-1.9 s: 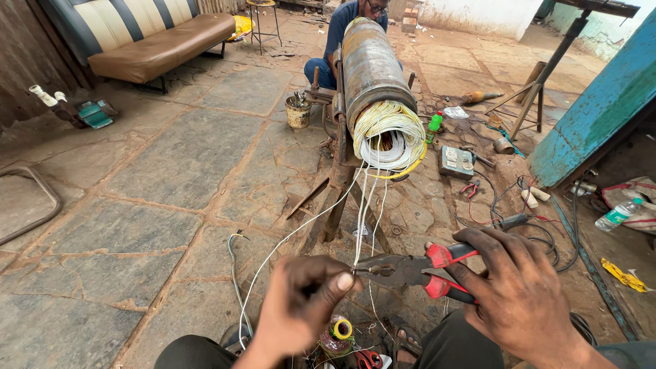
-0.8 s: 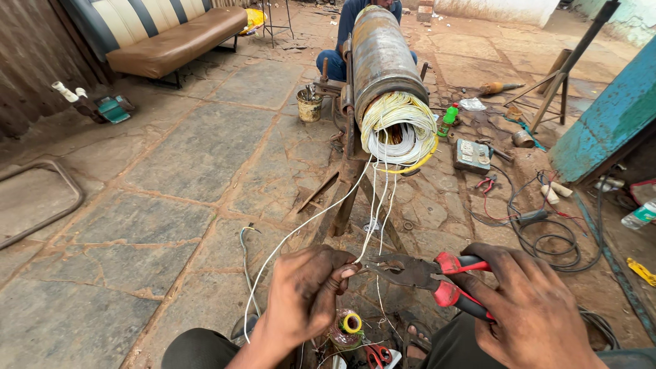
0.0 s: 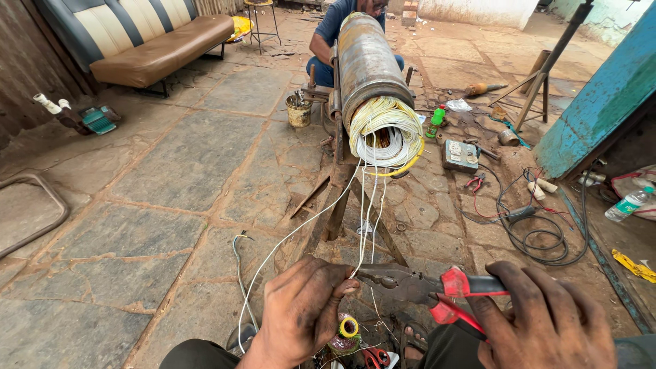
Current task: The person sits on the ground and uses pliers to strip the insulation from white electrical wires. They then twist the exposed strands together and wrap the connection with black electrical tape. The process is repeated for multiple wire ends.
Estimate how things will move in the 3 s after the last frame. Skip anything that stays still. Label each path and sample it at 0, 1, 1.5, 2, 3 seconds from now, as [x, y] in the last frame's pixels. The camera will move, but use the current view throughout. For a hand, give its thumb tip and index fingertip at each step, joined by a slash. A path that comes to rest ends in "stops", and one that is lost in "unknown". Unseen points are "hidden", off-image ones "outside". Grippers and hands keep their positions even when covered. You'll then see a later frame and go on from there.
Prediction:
red and black handled pliers: [439, 292] [437, 300] [431, 298] [438, 299] [446, 264]
left hand: [345, 283]/[346, 271] [346, 291]/[349, 269] [354, 283]/[354, 273] [360, 286]/[355, 276] [350, 279]/[355, 281]
right hand: [498, 328]/[495, 306] [479, 346]/[486, 311] [457, 336]/[464, 302] [481, 340]/[481, 306] [438, 288]/[438, 262]

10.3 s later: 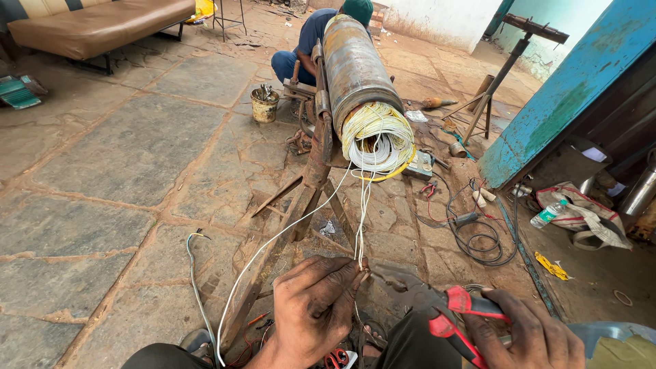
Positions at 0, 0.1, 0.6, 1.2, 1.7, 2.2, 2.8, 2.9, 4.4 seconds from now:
red and black handled pliers: [443, 310] [442, 309] [435, 308] [434, 305] [432, 304] stops
left hand: [350, 285]/[358, 264] [350, 284]/[357, 264] [346, 288]/[358, 262] [341, 282]/[357, 265] [359, 282]/[359, 276] [357, 285]/[358, 276] [338, 298]/[358, 266] [339, 295]/[358, 266] [345, 289]/[346, 287]
right hand: [469, 324]/[475, 315] [467, 326]/[475, 314] [464, 333]/[470, 310] [483, 352]/[454, 309] [486, 356]/[452, 307] [493, 357]/[454, 305] [500, 359]/[462, 322] [493, 361]/[456, 334] [478, 343]/[474, 304]

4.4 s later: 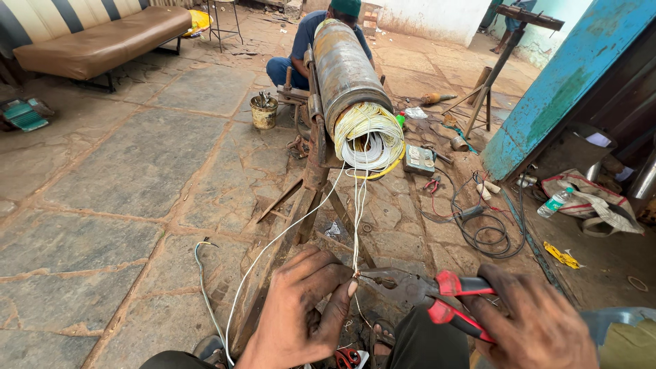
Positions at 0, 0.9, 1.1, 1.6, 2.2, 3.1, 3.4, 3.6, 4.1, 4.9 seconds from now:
red and black handled pliers: [435, 294] [376, 276] [409, 262] [361, 200] [363, 196] [363, 196] [363, 196] [363, 196] [363, 196] hidden
bunch of white wire leads: [358, 225] [340, 222] [338, 218] [345, 226] [338, 220] [344, 218] [350, 219] [344, 222] [345, 217] hidden
left hand: [346, 286]/[347, 284] [321, 272]/[332, 297] [327, 279]/[336, 302] [348, 300]/[330, 284] [332, 286]/[323, 279] [328, 279]/[332, 296] [345, 285]/[345, 304] [347, 285]/[339, 295] [328, 266]/[334, 264] unknown
right hand: [485, 335]/[478, 296] [369, 293]/[384, 266] [397, 266]/[413, 235] [347, 218]/[352, 200] [348, 269]/[326, 254] [335, 268]/[329, 262] [324, 263]/[334, 264] [343, 253]/[332, 239] [347, 259]/[342, 250] unknown

